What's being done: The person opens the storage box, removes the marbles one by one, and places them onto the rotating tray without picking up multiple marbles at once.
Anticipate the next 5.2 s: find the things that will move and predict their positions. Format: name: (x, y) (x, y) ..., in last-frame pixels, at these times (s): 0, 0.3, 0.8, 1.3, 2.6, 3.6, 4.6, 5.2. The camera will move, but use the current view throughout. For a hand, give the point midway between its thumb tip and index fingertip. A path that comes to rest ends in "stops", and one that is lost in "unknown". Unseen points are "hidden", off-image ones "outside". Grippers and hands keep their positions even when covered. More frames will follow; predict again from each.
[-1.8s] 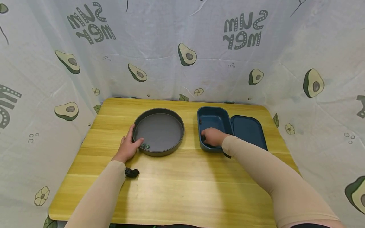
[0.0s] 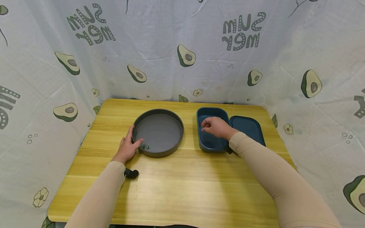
small glass marble: (202, 130) (195, 126) (184, 127) (173, 130) (168, 132) (156, 146) hidden hidden
right hand: (208, 130) (202, 128) (190, 128) (179, 132) (174, 134) (204, 106) (208, 125) (207, 128)

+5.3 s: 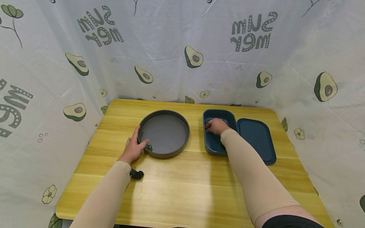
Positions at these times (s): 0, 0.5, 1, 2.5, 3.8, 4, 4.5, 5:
small glass marble: (207, 130) (207, 131) (207, 131) (203, 115) (173, 125) (172, 125) stops
right hand: (213, 130) (213, 131) (213, 131) (209, 116) (179, 126) (178, 127) stops

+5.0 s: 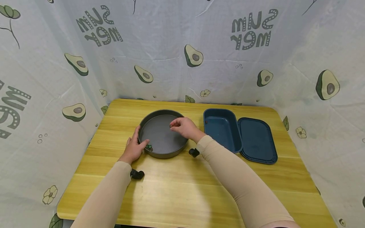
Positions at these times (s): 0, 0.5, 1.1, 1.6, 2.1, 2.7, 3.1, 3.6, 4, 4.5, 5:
small glass marble: (170, 128) (159, 147) stops
right hand: (176, 128) (176, 127) (192, 108) (213, 106) (217, 117) (213, 123) stops

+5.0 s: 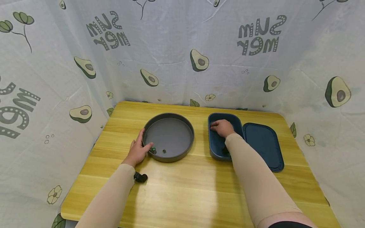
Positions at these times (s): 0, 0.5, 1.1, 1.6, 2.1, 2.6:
small glass marble: (212, 127) (212, 124) (209, 118) (190, 124) (179, 134) (174, 139)
right hand: (218, 127) (219, 125) (215, 119) (196, 125) (185, 135) (181, 140)

